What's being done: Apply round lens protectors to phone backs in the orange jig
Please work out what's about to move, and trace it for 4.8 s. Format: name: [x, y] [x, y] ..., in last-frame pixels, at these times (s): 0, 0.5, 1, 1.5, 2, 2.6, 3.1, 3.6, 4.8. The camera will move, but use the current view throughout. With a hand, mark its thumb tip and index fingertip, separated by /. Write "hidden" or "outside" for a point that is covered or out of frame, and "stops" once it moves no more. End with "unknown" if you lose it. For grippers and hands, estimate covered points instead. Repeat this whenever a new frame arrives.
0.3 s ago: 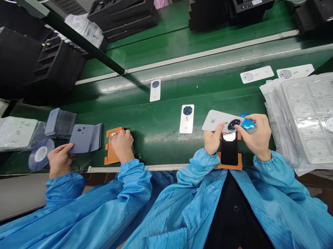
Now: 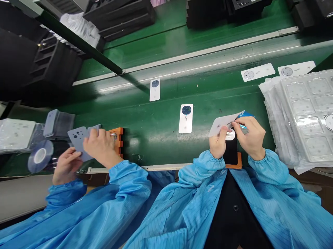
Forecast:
white phone back: [225, 123] [225, 124] [230, 124] [222, 137] [230, 144] [229, 146] [230, 145] [262, 133] [256, 65]
white phone back: [186, 118] [186, 118] [186, 118] [186, 118] [186, 118] [186, 118] [186, 118] [186, 118] [193, 116]
left hand: [225, 125]/[229, 127] [225, 126]/[231, 127] [229, 128]/[230, 122] [219, 139]/[223, 130] [223, 149]/[233, 142] [222, 145]/[228, 139] [220, 151]/[228, 140] [234, 142]/[229, 143] [190, 121]/[181, 113]
right hand: [235, 123]/[235, 124] [238, 123]/[235, 125] [242, 121]/[239, 123] [254, 127]/[252, 127] [241, 147]/[231, 143] [237, 146]/[229, 134] [240, 152]/[228, 143] [238, 141]/[242, 138] outside

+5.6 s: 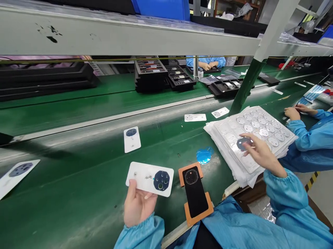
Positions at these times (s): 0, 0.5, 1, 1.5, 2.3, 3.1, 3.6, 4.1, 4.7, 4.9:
white phone back: [150, 179] [143, 183] [150, 179] [152, 180] [165, 176] [180, 173] [186, 167] [187, 166] [169, 172] [192, 185]
round lens protector: [245, 144] [191, 175] [190, 177] [190, 178] [190, 178] [190, 178] [190, 178] [190, 178] [190, 178] hidden
left hand: [134, 182]/[135, 168] [135, 184]/[134, 175] [147, 178]/[145, 172] [148, 180]/[145, 173] [175, 175]/[172, 177] [179, 175]/[186, 166] [184, 175]/[186, 165] [186, 177]/[187, 164] [169, 176]/[167, 168] [187, 191]/[192, 178]
right hand: [242, 145]/[238, 137] [195, 178]/[189, 178] [195, 183]/[189, 182] [201, 176]/[196, 185] [200, 169]/[196, 176] [189, 166]/[188, 169] [190, 165]/[187, 167] [190, 165]/[187, 167] [209, 152]/[213, 156] [208, 164]/[207, 163]

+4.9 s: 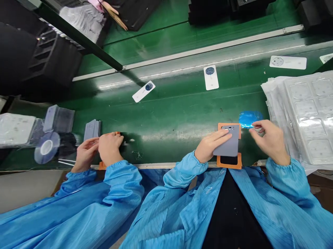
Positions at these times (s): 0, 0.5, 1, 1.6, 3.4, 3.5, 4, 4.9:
white phone back: [227, 140] [229, 144] [229, 146] [230, 145] [268, 68] stops
white phone back: [211, 77] [211, 77] [211, 77] [211, 77] [208, 73] [200, 91] [195, 113] [189, 115]
round lens protector: hidden hidden hidden hidden hidden hidden outside [229, 133]
left hand: [223, 143]/[230, 136] [221, 145]/[229, 138] [221, 145]/[228, 138] [221, 150]/[230, 139] [209, 105]/[208, 100] [206, 105]/[198, 93] [204, 120]/[204, 118] [194, 118]/[193, 113]
right hand: [251, 130]/[250, 128] [242, 144]/[231, 137] [238, 146]/[229, 133] [239, 148]/[229, 137] [222, 76]/[225, 75] [221, 86]/[221, 87] outside [233, 136]/[226, 136]

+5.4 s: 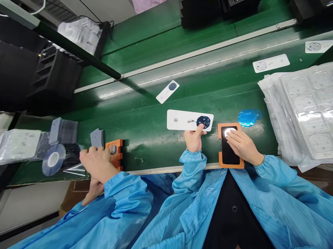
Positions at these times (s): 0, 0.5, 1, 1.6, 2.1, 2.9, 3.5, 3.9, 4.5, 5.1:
white phone back: [190, 121] [197, 121] [216, 125] [219, 127] [218, 128] [221, 128] [224, 128] [206, 124] [232, 145] [231, 146]
left hand: [204, 124]/[200, 122] [205, 124]/[206, 122] [218, 128]/[222, 121] [219, 129]/[221, 124] [217, 129]/[219, 122] [229, 131]/[228, 123] [227, 129]/[227, 125] [206, 124]/[205, 119] [225, 148]/[233, 140] [223, 145]/[228, 138]
right hand: [229, 142]/[224, 139] [232, 140]/[226, 137] [228, 123]/[226, 125] [229, 123]/[227, 125] [229, 124]/[227, 125] [232, 122]/[231, 125] [230, 123]/[228, 126] [256, 120]/[259, 124] [243, 145]/[232, 140] [239, 142]/[229, 134]

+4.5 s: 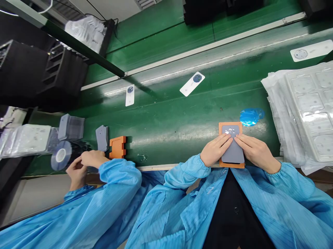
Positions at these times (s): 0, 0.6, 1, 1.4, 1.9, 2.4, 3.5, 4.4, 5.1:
white phone back: [232, 144] [231, 146] [231, 145] [230, 144] [254, 128] [256, 126] [257, 57] stops
white phone back: [192, 84] [192, 84] [192, 84] [192, 84] [192, 84] [192, 84] [213, 76] [190, 114] [184, 123]
left hand: [225, 147]/[233, 140] [223, 144]/[229, 138] [222, 148]/[230, 140] [221, 150]/[227, 140] [237, 139]/[233, 139] [236, 132]/[235, 133] [207, 85]/[203, 81] [193, 109]/[193, 111] [203, 121]/[201, 120]
right hand: [244, 145]/[232, 140] [240, 142]/[230, 133] [241, 146]/[231, 134] [242, 149]/[231, 137] [251, 134]/[244, 126] [246, 133]/[248, 126] outside unknown

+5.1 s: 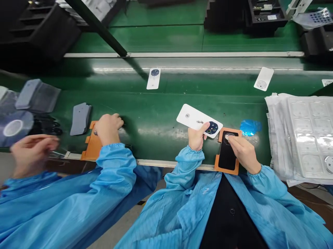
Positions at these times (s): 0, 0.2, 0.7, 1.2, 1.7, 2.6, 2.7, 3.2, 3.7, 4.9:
white phone back: [199, 121] [197, 124] [218, 125] [229, 131] [236, 130] [234, 149] [233, 149] [231, 150] [231, 149] [258, 90]
left hand: [210, 123]/[206, 122] [208, 124]/[204, 124] [225, 129]/[224, 130] [228, 133]/[232, 131] [233, 137]/[235, 128] [223, 149]/[233, 144] [223, 149]/[233, 144] [221, 147]/[229, 141] [218, 156]/[228, 148] [228, 108]/[224, 102]
right hand: [230, 142]/[225, 140] [228, 146]/[224, 143] [234, 135]/[232, 134] [236, 131]/[234, 134] [238, 130]/[236, 132] [243, 151]/[234, 144] [243, 151]/[233, 144] [236, 150]/[229, 139] [238, 159]/[230, 145] [241, 97]/[243, 95]

